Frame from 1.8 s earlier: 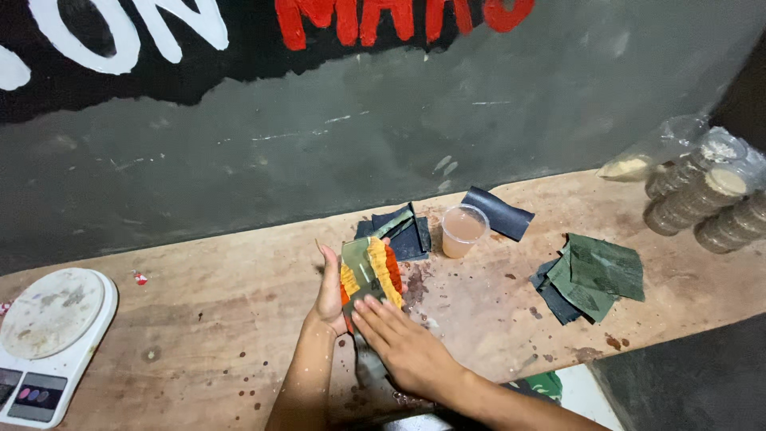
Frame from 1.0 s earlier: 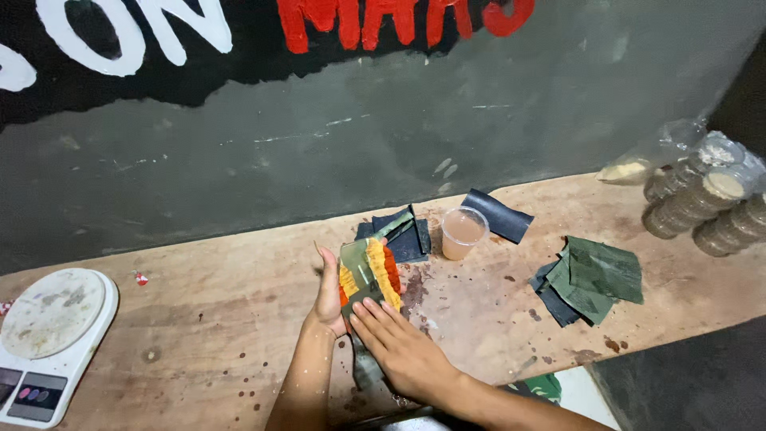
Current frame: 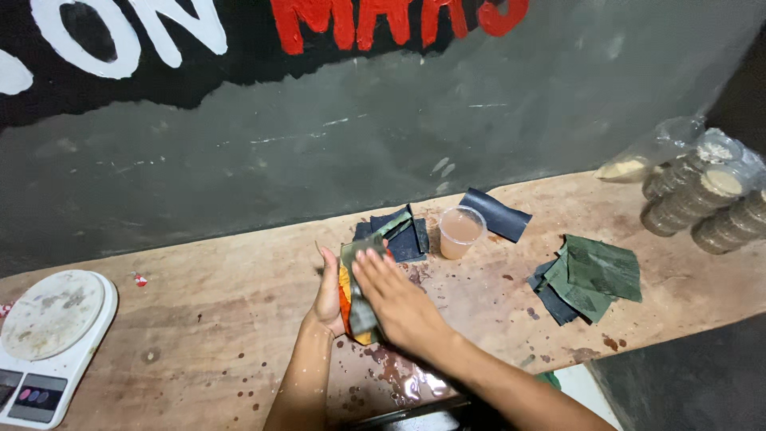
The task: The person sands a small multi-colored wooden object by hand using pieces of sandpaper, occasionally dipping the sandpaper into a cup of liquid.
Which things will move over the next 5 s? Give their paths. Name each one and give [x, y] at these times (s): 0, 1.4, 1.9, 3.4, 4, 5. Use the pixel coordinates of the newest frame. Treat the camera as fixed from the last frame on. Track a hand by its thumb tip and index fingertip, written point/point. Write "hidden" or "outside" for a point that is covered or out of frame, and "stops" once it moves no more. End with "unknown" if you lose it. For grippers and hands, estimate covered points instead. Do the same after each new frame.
green, yellow and orange wooden piece: [349, 286] [367, 281] [348, 287] [347, 288] [350, 289] [357, 262]
dark gray-green sandpaper piece: [360, 293] [362, 346] [359, 299] [359, 288] [366, 281] [359, 308]
right hand: [375, 297]/[354, 266] [382, 362]/[349, 332] [379, 313]/[352, 275] [376, 298]/[349, 265] [389, 288]/[363, 255] [380, 318]/[350, 282]

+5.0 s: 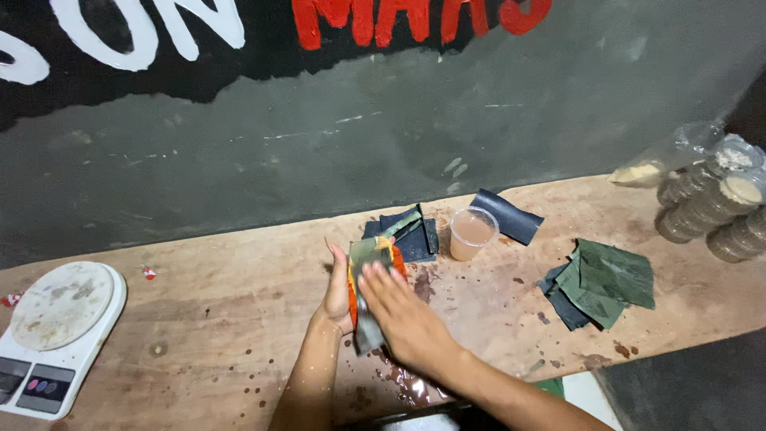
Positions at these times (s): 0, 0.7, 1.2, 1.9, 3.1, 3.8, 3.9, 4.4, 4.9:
green, yellow and orange wooden piece: [366, 261] [356, 289] [377, 278] [378, 282] [358, 289] [356, 287] [355, 289] [376, 275] [366, 257]
dark gray-green sandpaper piece: [367, 308] [368, 270] [373, 340] [373, 350] [371, 280] [368, 288] [365, 280] [367, 330] [363, 296]
right hand: [389, 318]/[359, 281] [388, 284]/[364, 244] [399, 356]/[363, 320] [388, 366]/[359, 338] [396, 289]/[370, 253] [387, 301]/[365, 262] [381, 290]/[359, 252] [385, 340]/[355, 305] [382, 311]/[355, 269]

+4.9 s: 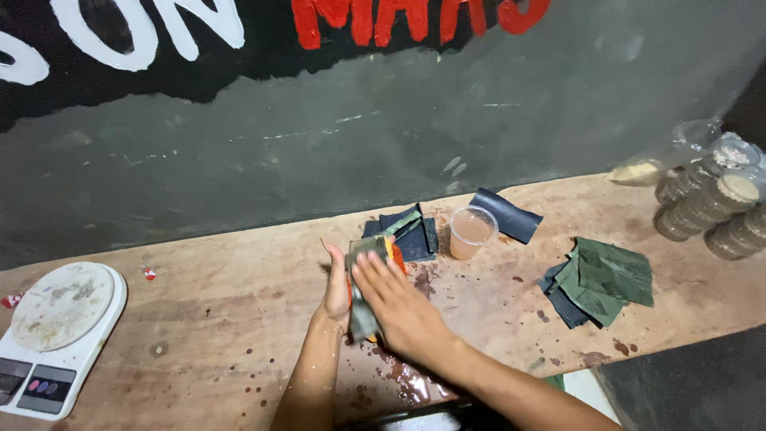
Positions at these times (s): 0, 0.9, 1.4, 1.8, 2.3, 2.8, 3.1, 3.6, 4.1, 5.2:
green, yellow and orange wooden piece: [365, 257] [376, 278] [362, 288] [377, 279] [363, 290] [377, 285] [362, 292] [378, 283] [359, 291] [377, 278]
dark gray-green sandpaper piece: [363, 297] [381, 335] [379, 295] [373, 341] [382, 276] [386, 357] [380, 286] [382, 350] [375, 284] [373, 336]
right hand: [381, 312]/[354, 270] [404, 351]/[370, 313] [398, 304]/[370, 267] [387, 353]/[354, 320] [397, 296]/[374, 248] [408, 363]/[371, 332] [407, 300]/[370, 259] [405, 362]/[368, 330] [390, 298]/[367, 255] [392, 353]/[357, 315]

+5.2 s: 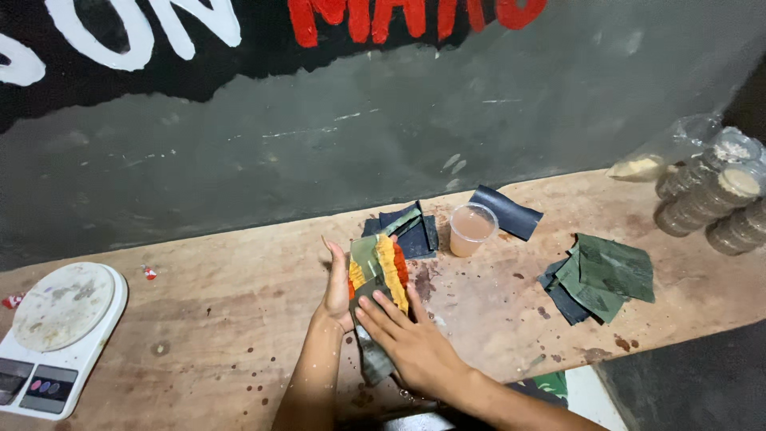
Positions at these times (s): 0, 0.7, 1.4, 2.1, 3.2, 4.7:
green, yellow and orange wooden piece: [377, 275] [378, 276] [373, 264] [360, 288] [377, 280] [371, 278]
dark gray-green sandpaper piece: [373, 333] [377, 335] [379, 314] [375, 277] [390, 360] [386, 347]
left hand: [325, 240]/[398, 238] [324, 244]/[397, 244] [328, 245]/[378, 246] [333, 245]/[375, 236] [323, 240]/[392, 234] [321, 242]/[383, 232]
right hand: [393, 350]/[358, 312] [402, 351]/[361, 317] [398, 321]/[365, 289] [388, 295]/[367, 250] [416, 372]/[374, 342] [405, 358]/[369, 328]

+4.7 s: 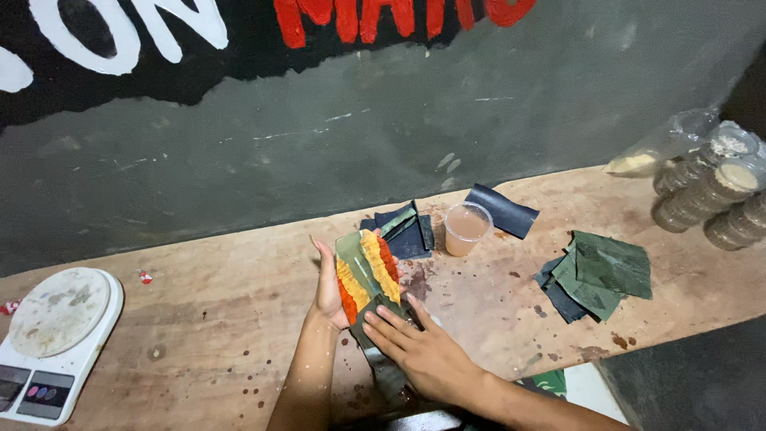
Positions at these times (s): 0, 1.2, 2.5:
green, yellow and orange wooden piece: [367, 278] [348, 284] [366, 268]
dark gray-green sandpaper piece: [383, 347] [355, 267] [375, 324]
right hand: [402, 357]/[365, 328] [363, 286]/[345, 242] [391, 337]/[361, 296]

